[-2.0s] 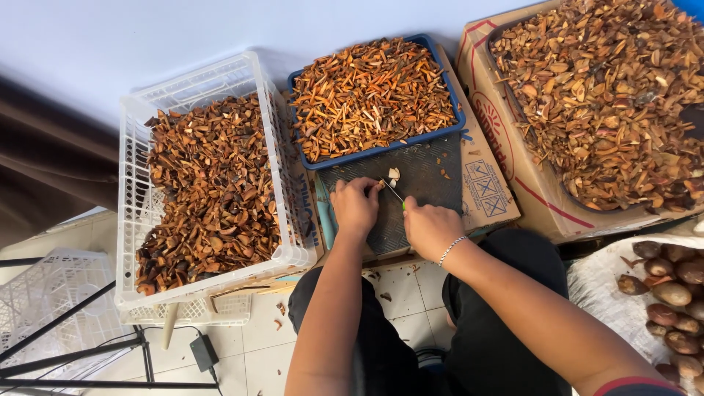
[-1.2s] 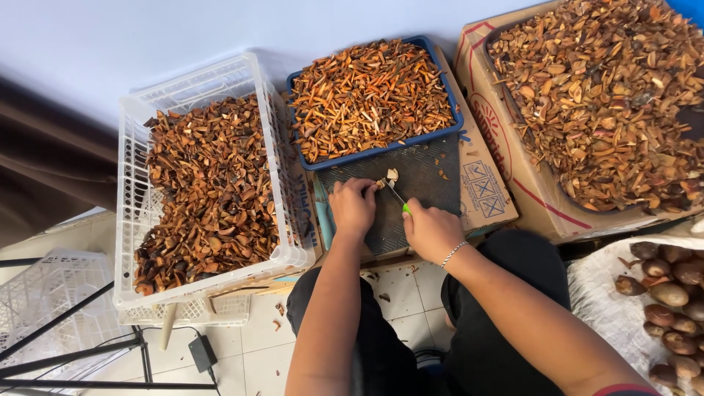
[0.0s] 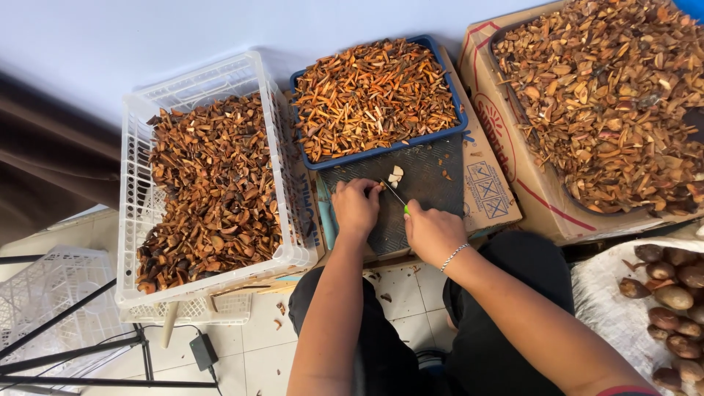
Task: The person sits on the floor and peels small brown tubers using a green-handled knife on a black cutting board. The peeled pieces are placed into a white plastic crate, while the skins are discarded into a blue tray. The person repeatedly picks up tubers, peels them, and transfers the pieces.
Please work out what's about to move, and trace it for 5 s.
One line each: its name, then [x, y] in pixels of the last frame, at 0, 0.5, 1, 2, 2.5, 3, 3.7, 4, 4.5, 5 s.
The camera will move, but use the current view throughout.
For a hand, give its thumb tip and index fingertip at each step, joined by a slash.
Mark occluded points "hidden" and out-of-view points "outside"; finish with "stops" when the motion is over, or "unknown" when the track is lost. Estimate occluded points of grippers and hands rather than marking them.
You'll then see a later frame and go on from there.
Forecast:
right hand: [411, 217]/[416, 208] [417, 225]/[417, 214] [413, 221]/[414, 215] [410, 216]/[415, 211] [412, 218]/[416, 206] [417, 238]/[421, 216] [416, 214]/[421, 214] [416, 217]/[420, 213] [409, 215]/[417, 216] [406, 218]/[414, 218]

